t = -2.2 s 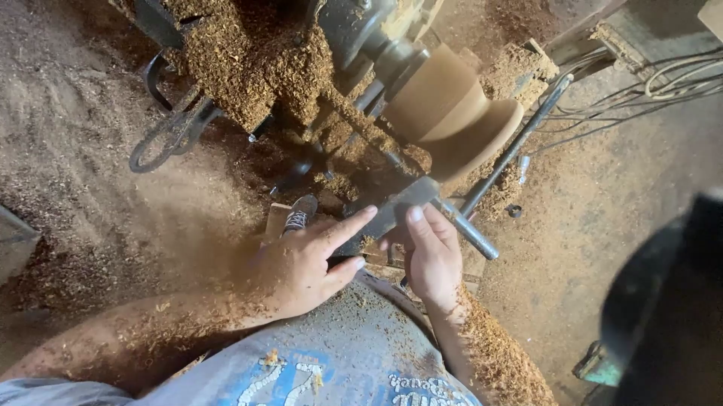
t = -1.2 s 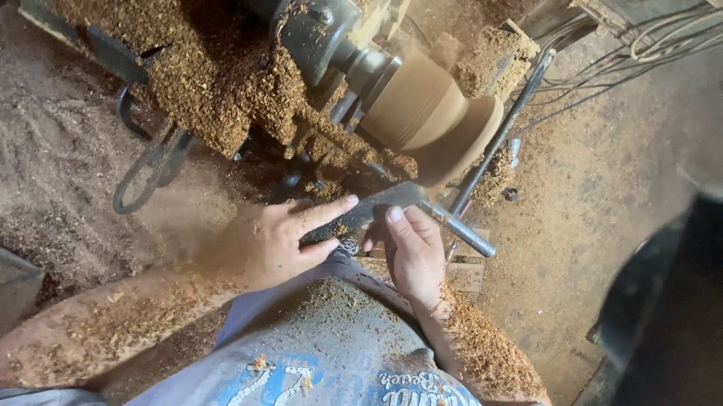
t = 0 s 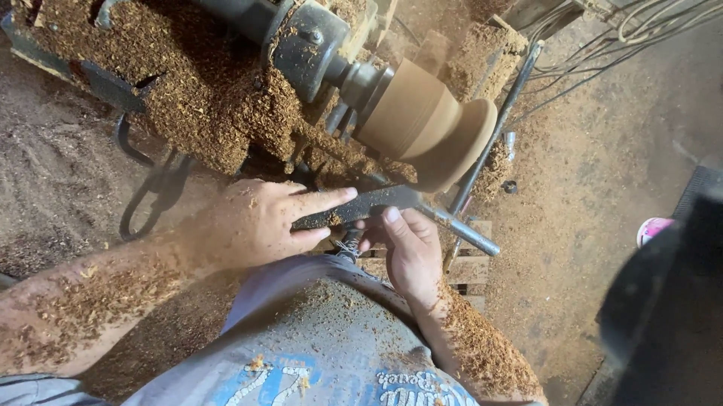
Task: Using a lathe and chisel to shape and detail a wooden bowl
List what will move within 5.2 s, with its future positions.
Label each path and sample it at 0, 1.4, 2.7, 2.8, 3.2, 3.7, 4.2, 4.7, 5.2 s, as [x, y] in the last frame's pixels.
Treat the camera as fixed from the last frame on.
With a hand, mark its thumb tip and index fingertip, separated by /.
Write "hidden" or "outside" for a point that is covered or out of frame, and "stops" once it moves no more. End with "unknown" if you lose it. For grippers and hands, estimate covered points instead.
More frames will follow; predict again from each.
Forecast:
flat steel scraper chisel: [359, 208] [361, 209] [370, 225] [373, 228] [388, 241] [401, 253] [390, 270] [452, 278] [473, 252]
left hand: [324, 231]/[354, 192] [329, 230]/[357, 189] [344, 255]/[360, 211] [348, 262]/[361, 216] [373, 281]/[371, 230] [405, 309]/[385, 241] [398, 289]/[390, 284] [454, 285]/[461, 306] [458, 234]/[473, 257]
right hand: [389, 211]/[370, 213] [393, 211]/[374, 214] [401, 219]/[381, 227] [406, 223]/[384, 231] [416, 230]/[393, 242] [429, 239]/[406, 253] [412, 291]/[402, 269] [465, 326]/[471, 291] [481, 293]/[486, 259]

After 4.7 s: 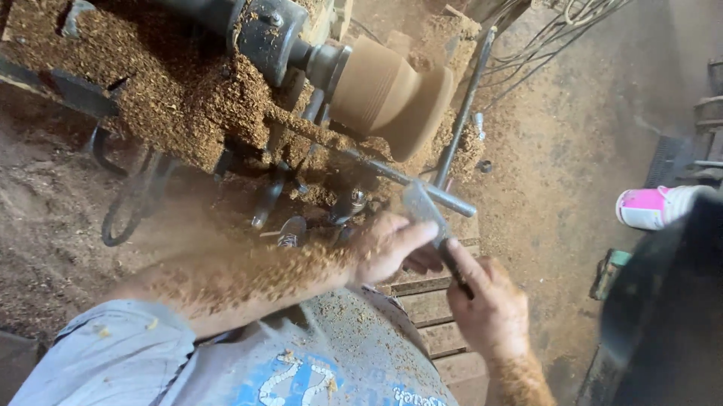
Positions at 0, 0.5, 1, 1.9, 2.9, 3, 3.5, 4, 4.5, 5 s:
flat steel scraper chisel: [436, 235] [451, 205] [454, 203] [449, 203] [439, 210] [438, 211] [431, 211] [425, 214] [415, 218] [400, 225]
left hand: [435, 229]/[447, 255] [434, 184]/[452, 210] [432, 180]/[453, 208] [432, 184]/[448, 202] [430, 185]/[402, 218] [429, 184]/[395, 215] [427, 184]/[401, 218] [422, 186]/[379, 205] [416, 189]/[377, 207] [408, 189]/[387, 212]
right hand: [456, 286]/[456, 247] [465, 246]/[465, 212] [469, 238]/[467, 207] [466, 238]/[463, 206] [448, 251]/[450, 220] [447, 252]/[449, 223] [435, 254]/[443, 245] [418, 261]/[435, 229] [402, 265]/[424, 230] [373, 271]/[404, 236]

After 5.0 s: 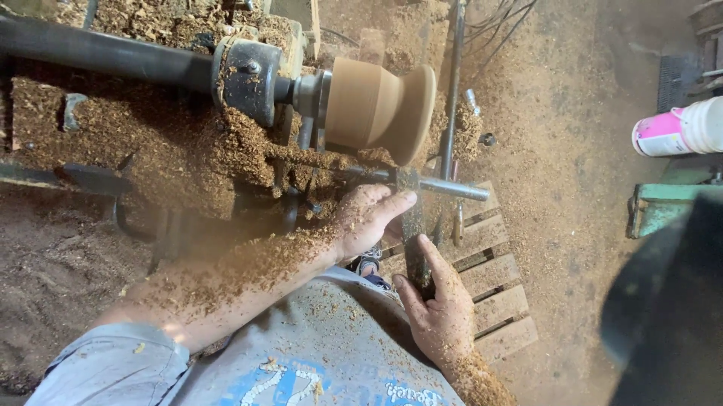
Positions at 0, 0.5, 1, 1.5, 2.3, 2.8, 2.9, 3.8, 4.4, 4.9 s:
flat steel scraper chisel: [415, 229] [391, 239] [376, 283] [490, 249] [438, 184] [430, 188] [430, 188] [430, 188] [430, 188] hidden
long dark-handled turning chisel: [295, 186] [295, 186] [295, 186] [295, 186] [295, 186] [295, 186] [295, 186] [295, 186] [287, 193] [252, 271]
left hand: [413, 195]/[399, 221] [398, 208]/[392, 201] [369, 299]/[384, 252] [418, 279]/[429, 263] [345, 295]/[346, 277] [341, 272]/[343, 261] [335, 279]/[338, 267] [309, 225]/[296, 207] [299, 210]/[288, 205] [234, 331]/[215, 326]
right hand: [400, 279]/[421, 239] [371, 291]/[394, 244] [383, 296]/[371, 298] [552, 228]/[536, 238] [442, 163]/[444, 160] [457, 155]/[459, 119] [424, 163]/[426, 108] [463, 180]/[453, 155] [470, 212]/[468, 187] [376, 256]/[370, 252]

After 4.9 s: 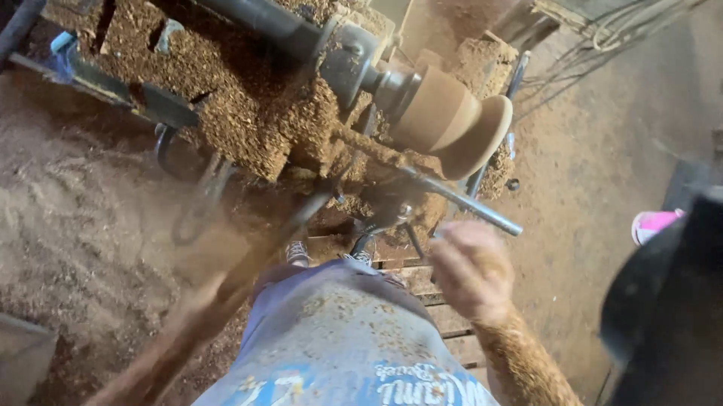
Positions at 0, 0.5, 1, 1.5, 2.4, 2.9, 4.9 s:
long dark-handled turning chisel: [282, 235] [264, 255] [314, 212] [325, 207] [327, 211] [324, 219] [329, 222]
left hand: [253, 285]/[231, 277] [196, 321]/[186, 284] [182, 276]/[214, 224] [238, 283]/[253, 241] [220, 298]/[249, 254] [210, 298]/[246, 257] [235, 296]/[258, 251]
right hand: [434, 248]/[435, 241] [305, 238]/[291, 226] [359, 200]/[361, 178] [438, 168]/[443, 164] [415, 163]/[422, 148] [365, 181]/[366, 156] [421, 188]/[411, 197]

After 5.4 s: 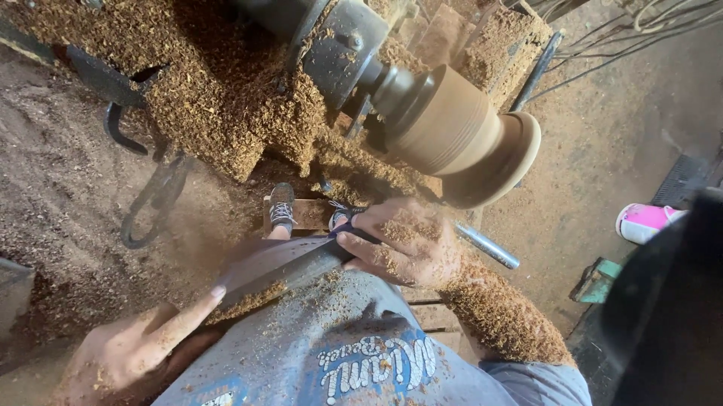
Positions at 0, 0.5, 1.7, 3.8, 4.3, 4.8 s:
long dark-handled turning chisel: [303, 267] [306, 264] [306, 262] [300, 248] [301, 238] [294, 241]
left hand: [194, 335]/[217, 301] [186, 326]/[221, 298] [183, 316]/[219, 297] [166, 314]/[211, 277] [165, 294]/[209, 260] [172, 303]/[202, 279]
right hand: [349, 243]/[342, 237] [378, 219]/[364, 216] [345, 252]/[355, 246] [426, 218]/[438, 217] [400, 188]/[361, 187] [362, 215]/[351, 199]

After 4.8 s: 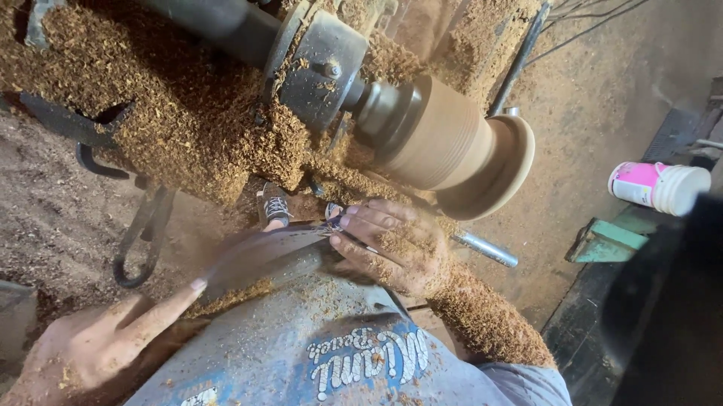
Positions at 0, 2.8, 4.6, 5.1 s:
long dark-handled turning chisel: [289, 266] [298, 249] stops
left hand: [172, 346]/[200, 317] [181, 384]/[192, 269] [176, 392]/[192, 263] [185, 385]/[201, 251]
right hand: [357, 230]/[344, 218] [373, 191]/[355, 191] [404, 189]/[373, 189] [357, 215]/[328, 218]

